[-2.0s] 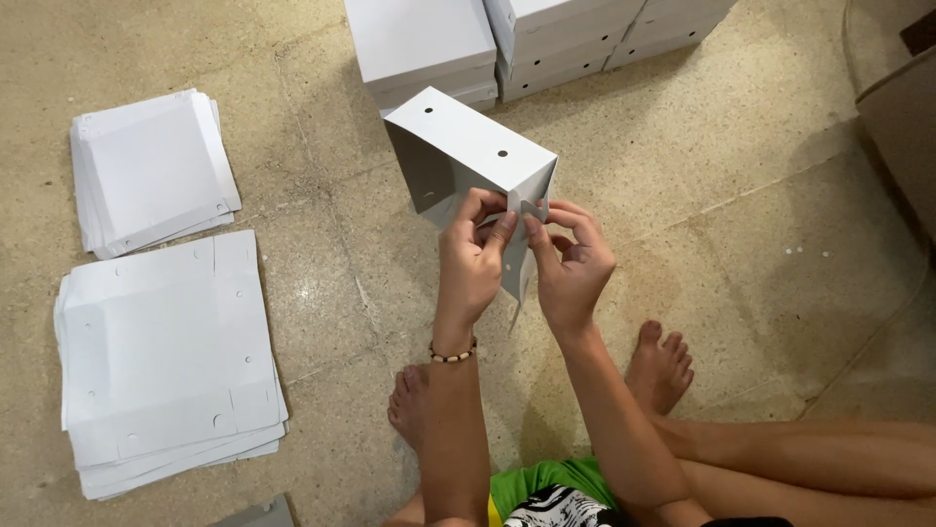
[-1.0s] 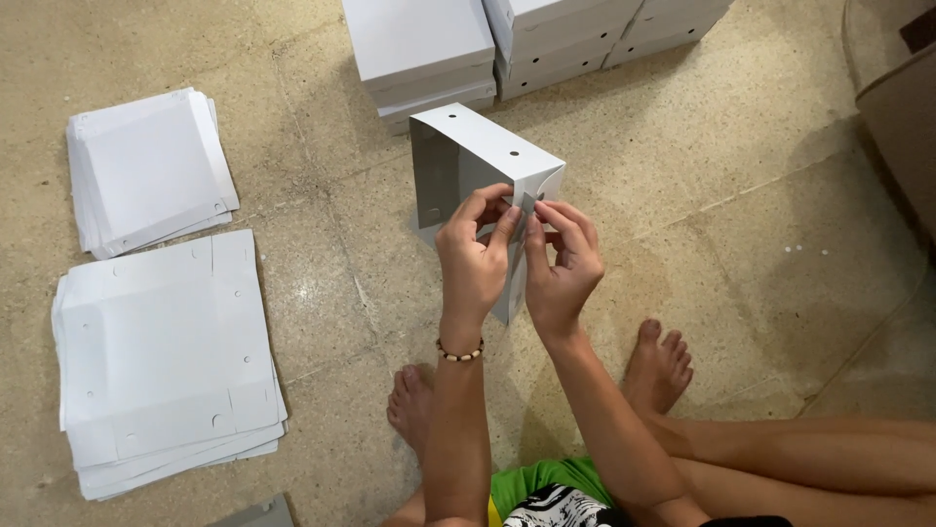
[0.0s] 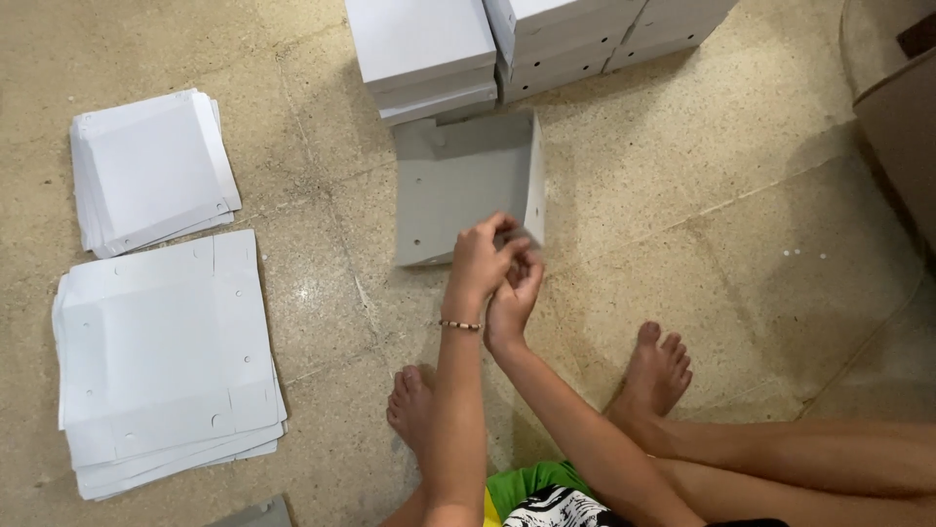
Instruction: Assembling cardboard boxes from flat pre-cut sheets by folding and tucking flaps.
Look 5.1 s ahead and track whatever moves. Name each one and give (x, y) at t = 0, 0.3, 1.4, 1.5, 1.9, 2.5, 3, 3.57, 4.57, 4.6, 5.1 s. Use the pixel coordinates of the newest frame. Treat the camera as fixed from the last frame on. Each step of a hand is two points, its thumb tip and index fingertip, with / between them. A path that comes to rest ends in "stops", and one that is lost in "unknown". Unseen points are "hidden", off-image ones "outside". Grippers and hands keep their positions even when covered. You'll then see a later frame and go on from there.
white cardboard box with gray interior: (469, 187) (457, 200) (466, 219) (470, 222) (468, 229) (466, 238) (457, 267) (454, 274) (456, 259) (456, 259) (447, 231)
left hand: (524, 240)/(523, 234) (510, 267)/(516, 265) (512, 278)/(519, 286) (513, 280)/(519, 290) (509, 290)/(514, 299) (502, 314)/(495, 314) (510, 271)/(475, 262) (543, 270)/(478, 253) (486, 330)/(476, 262) (483, 330)/(475, 262) (469, 290)/(496, 263)
right hand: (490, 273)/(512, 249) (509, 281)/(524, 270) (548, 268)/(552, 262) (548, 271)/(550, 269) (540, 284)/(547, 279) (547, 253)/(582, 214) (535, 281)/(548, 268) (541, 243)/(563, 231) (548, 241)/(574, 226) (547, 242)/(574, 226) (559, 252)/(567, 235)

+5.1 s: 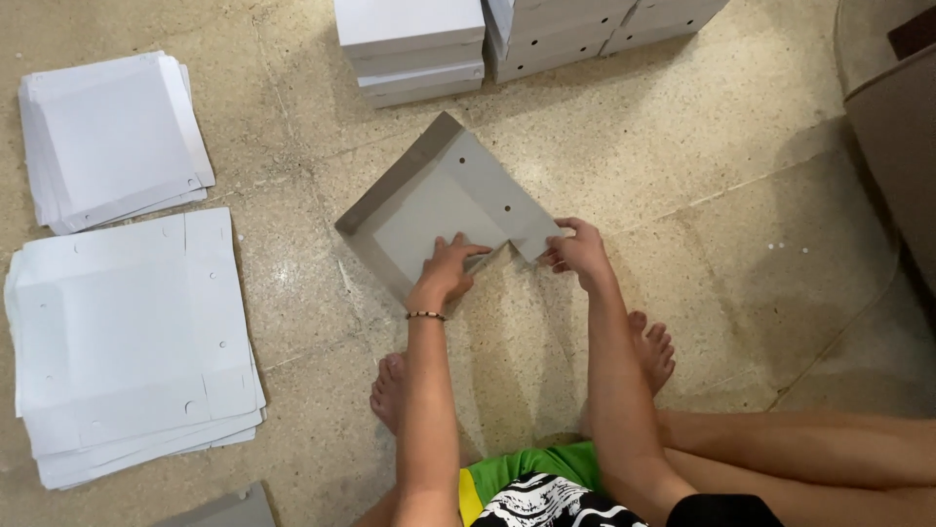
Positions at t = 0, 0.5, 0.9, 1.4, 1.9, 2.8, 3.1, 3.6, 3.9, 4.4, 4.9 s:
white cardboard box with gray interior: (436, 217) (451, 223) (454, 219) (457, 209) (448, 212) (446, 209) stops
left hand: (458, 278)/(486, 251) (452, 300)/(482, 282) (480, 302)/(501, 278) (492, 287)/(501, 273) (456, 277)/(455, 258) (521, 324)/(497, 271) (533, 327)/(502, 270) stops
right hand: (550, 241)/(558, 224) (559, 231)/(555, 224) (555, 227)/(554, 227) (547, 221)/(546, 222) (523, 234)/(525, 228) (537, 227)/(558, 216) (525, 168)/(533, 129) (506, 165)/(523, 152) (497, 214)/(517, 192) (504, 228)/(514, 197) (506, 230)/(512, 199)

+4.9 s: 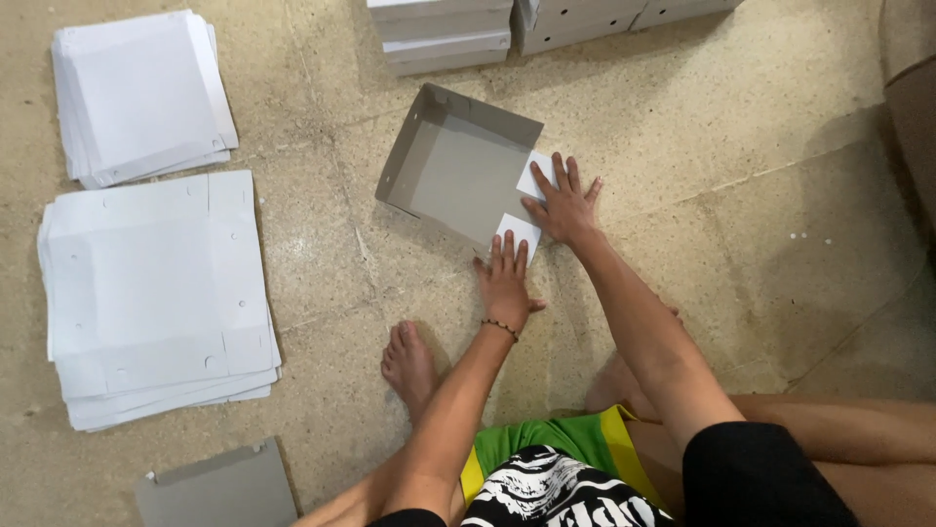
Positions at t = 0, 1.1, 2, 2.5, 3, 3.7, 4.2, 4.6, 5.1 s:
white cardboard box with gray interior: (465, 167) (470, 161) (435, 193) (458, 206) (476, 207) (478, 196) (475, 180) (477, 167) (478, 160)
left hand: (545, 301)/(523, 242) (512, 243)/(495, 235) (499, 174)/(493, 170) (507, 168)/(510, 173) (515, 151)/(519, 168) (498, 137)/(511, 153) (501, 140)/(514, 151) stops
right hand: (525, 198)/(534, 167) (546, 190)/(546, 173) (512, 199)/(510, 193) (520, 181)/(523, 165) (519, 168)/(544, 146) (526, 164)/(526, 148) (532, 167)/(532, 154) stops

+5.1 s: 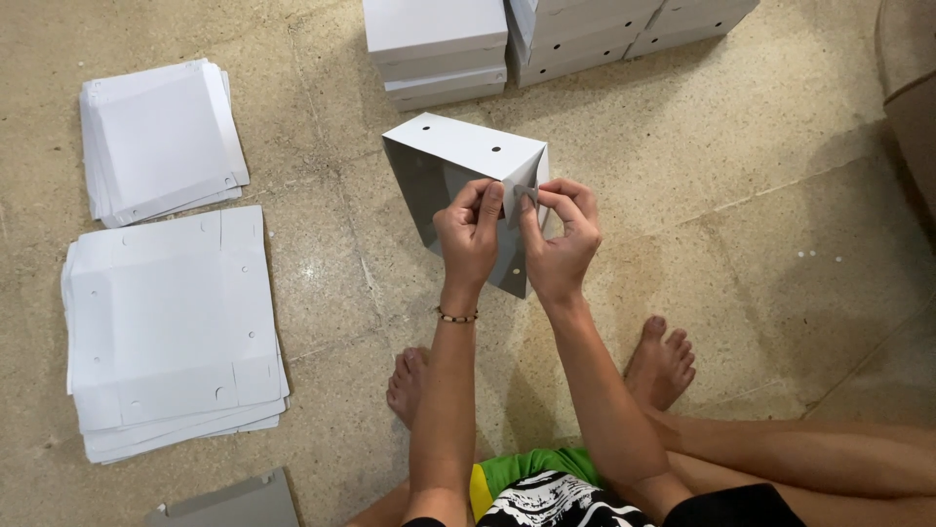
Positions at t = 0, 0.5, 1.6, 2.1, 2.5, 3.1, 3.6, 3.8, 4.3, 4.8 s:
white cardboard box with gray interior: (471, 198) (472, 204) (479, 208) (473, 190) (460, 193) (451, 232) (455, 216) (451, 210) (452, 208) (452, 201)
left hand: (494, 182)/(509, 193) (500, 185)/(512, 193) (506, 189)/(517, 190) (518, 194)/(520, 186) (510, 200)/(514, 197) (501, 190)/(506, 199) (498, 181)/(504, 194) (500, 178)/(505, 193) (519, 185)/(510, 190) (514, 180)/(512, 184)

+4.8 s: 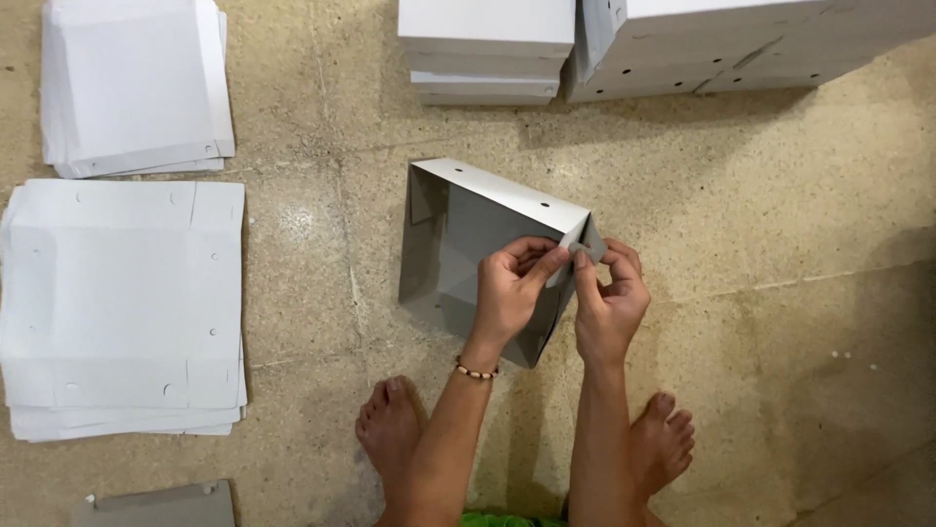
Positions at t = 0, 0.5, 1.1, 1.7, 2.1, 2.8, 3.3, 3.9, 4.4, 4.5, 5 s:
white cardboard box with gray interior: (490, 258) (488, 257) (483, 260) (466, 273) (472, 258) (490, 245) (472, 248) (468, 236) (458, 238) stops
left hand: (568, 253)/(563, 251) (567, 261)/(562, 257) (568, 253)/(565, 238) (549, 292)/(561, 277) (540, 299)/(543, 317) (528, 318)/(484, 280) (541, 303)/(511, 269) (541, 309)/(525, 269) (529, 308)/(520, 263) (529, 303)/(521, 259) (530, 301)/(520, 274)
right hand: (583, 254)/(581, 254) (570, 256)/(572, 255) (578, 251)/(567, 251) (568, 260)/(584, 265) (565, 280)/(573, 270) (556, 272)/(592, 244) (551, 262)/(608, 233) (539, 294)/(545, 296) (530, 287)/(539, 287) stops

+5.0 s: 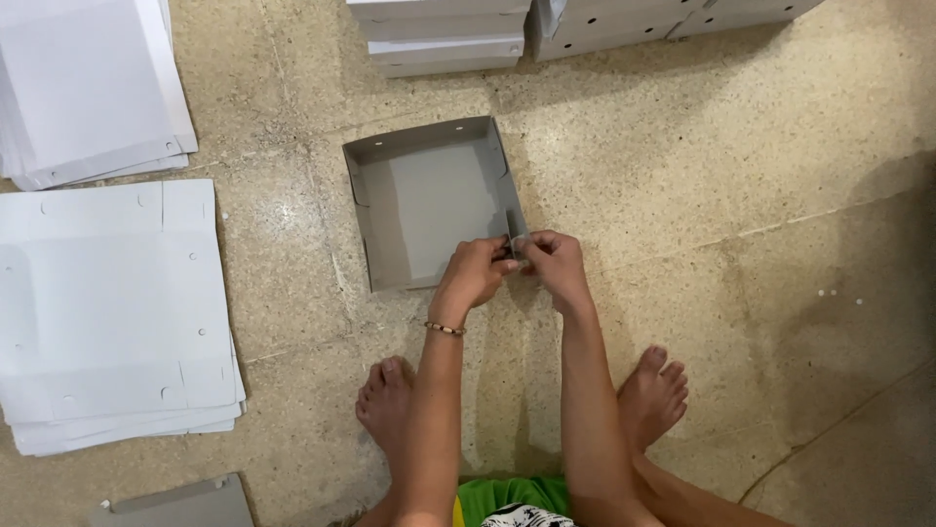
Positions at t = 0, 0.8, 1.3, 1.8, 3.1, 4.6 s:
white cardboard box with gray interior: (433, 203) (424, 198) (415, 183) (418, 179) (444, 166) (457, 143)
left hand: (515, 262)/(504, 237) (502, 245)/(497, 236) (497, 239)/(504, 227) (502, 240)/(507, 234) (530, 243)/(525, 228) (523, 244)/(512, 226)
right hand: (518, 246)/(518, 245) (510, 232)/(507, 235) (509, 223)/(507, 230) (514, 224)/(511, 231) (524, 228)/(525, 236) (532, 238)/(534, 227)

